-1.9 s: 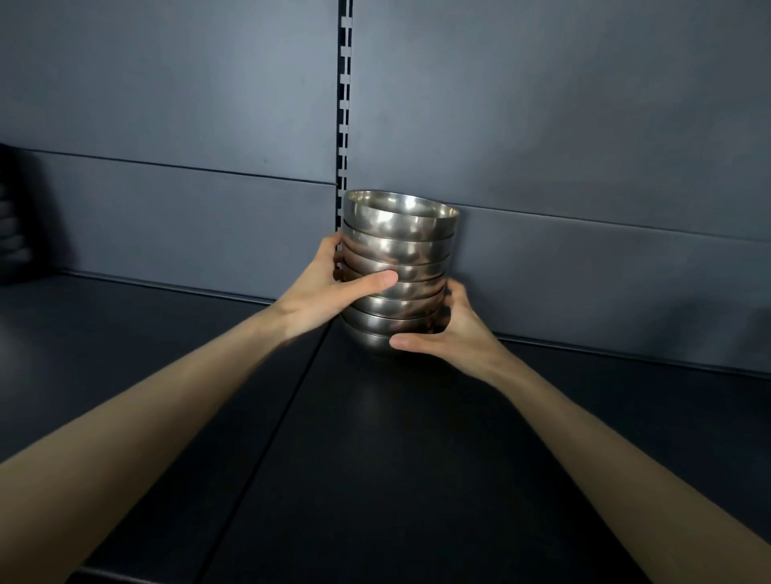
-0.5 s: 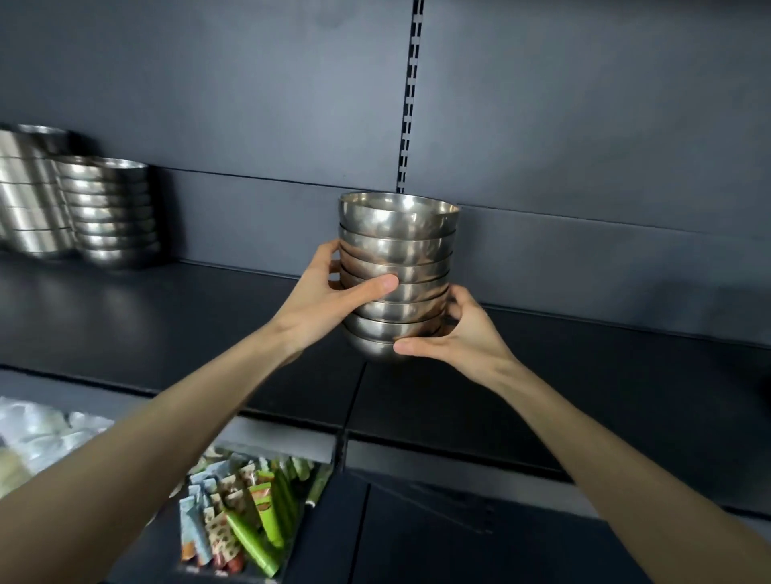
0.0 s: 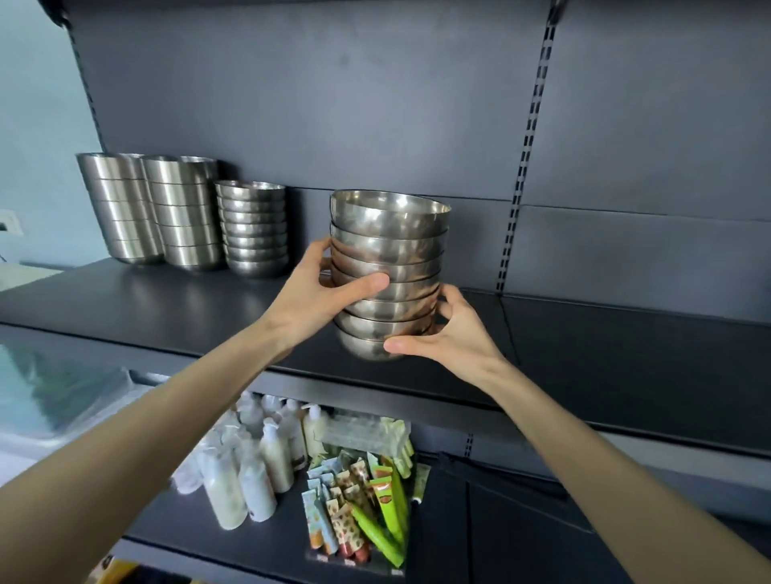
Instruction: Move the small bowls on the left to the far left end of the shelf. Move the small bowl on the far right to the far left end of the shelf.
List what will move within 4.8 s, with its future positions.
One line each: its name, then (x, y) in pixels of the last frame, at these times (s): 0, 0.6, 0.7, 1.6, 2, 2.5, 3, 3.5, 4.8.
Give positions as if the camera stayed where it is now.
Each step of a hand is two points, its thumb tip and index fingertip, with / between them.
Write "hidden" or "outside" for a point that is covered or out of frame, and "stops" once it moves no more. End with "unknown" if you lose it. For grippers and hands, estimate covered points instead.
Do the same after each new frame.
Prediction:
stack of seven small steel bowls: (387, 276) (301, 246) (305, 243) (323, 237) stops
left hand: (385, 281)/(355, 246) (284, 245)/(281, 227) (287, 241)/(284, 223) (305, 230)/(300, 217) (304, 228)/(296, 217) (305, 228)/(295, 214) (304, 229)/(293, 215) (297, 248)/(284, 231) (645, 350)/(651, 245)
right hand: (385, 349)/(415, 290) (291, 294)/(326, 259) (295, 290)/(328, 257) (306, 273)/(341, 251) (307, 270)/(338, 249) (307, 269)/(339, 248) (306, 269)/(339, 249) (313, 272)/(347, 245) outside

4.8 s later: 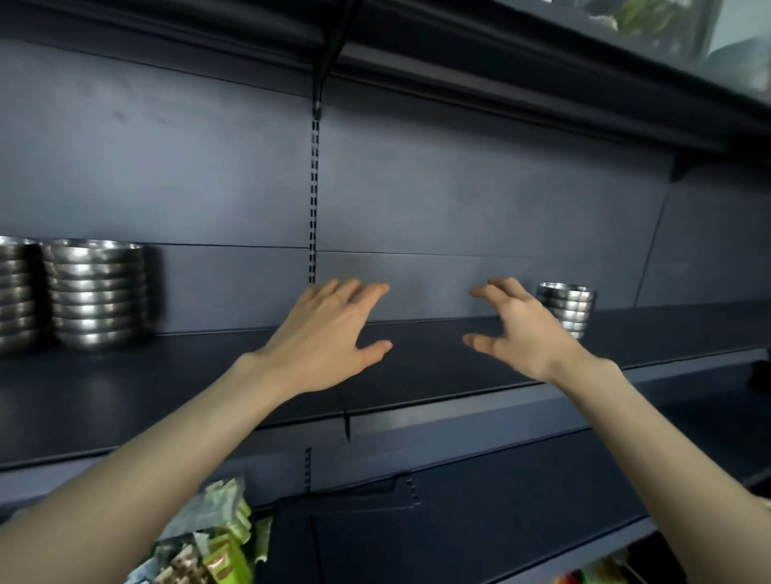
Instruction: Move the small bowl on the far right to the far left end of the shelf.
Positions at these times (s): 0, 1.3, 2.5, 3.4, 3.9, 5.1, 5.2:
stack of five small steel bowls: (566, 309) (566, 309) (571, 311) (580, 319) (459, 331) (200, 298) (201, 299)
left hand: (396, 337)/(389, 275) (590, 325)/(558, 288) (593, 334)/(541, 314) (612, 356)/(548, 327) (487, 383)/(429, 346) (204, 332)/(181, 310) (206, 331)/(181, 311)
right hand: (462, 334)/(469, 285) (604, 301)/(594, 281) (598, 312)/(577, 306) (622, 326)/(583, 307) (504, 337)/(465, 313) (201, 299)/(220, 290) (203, 298)/(221, 289)

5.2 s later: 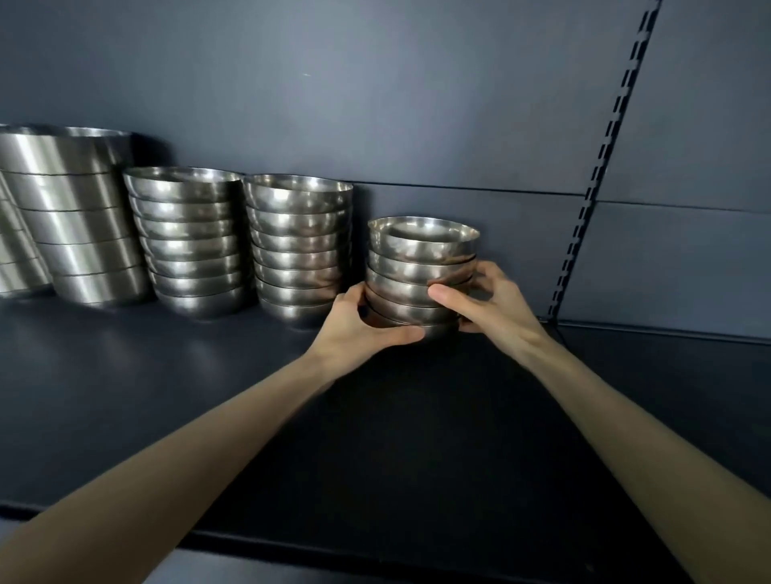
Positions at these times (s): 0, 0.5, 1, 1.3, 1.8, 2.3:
left hand: (425, 334)/(387, 287) (421, 331)/(383, 285) (410, 320)/(362, 281) (409, 322)/(363, 282) (410, 322)/(362, 281) (393, 331)/(363, 295)
right hand: (434, 288)/(450, 266) (432, 290)/(447, 266) (413, 283)/(436, 262) (414, 284)/(437, 263) (415, 284)/(437, 265) (423, 298)/(461, 257)

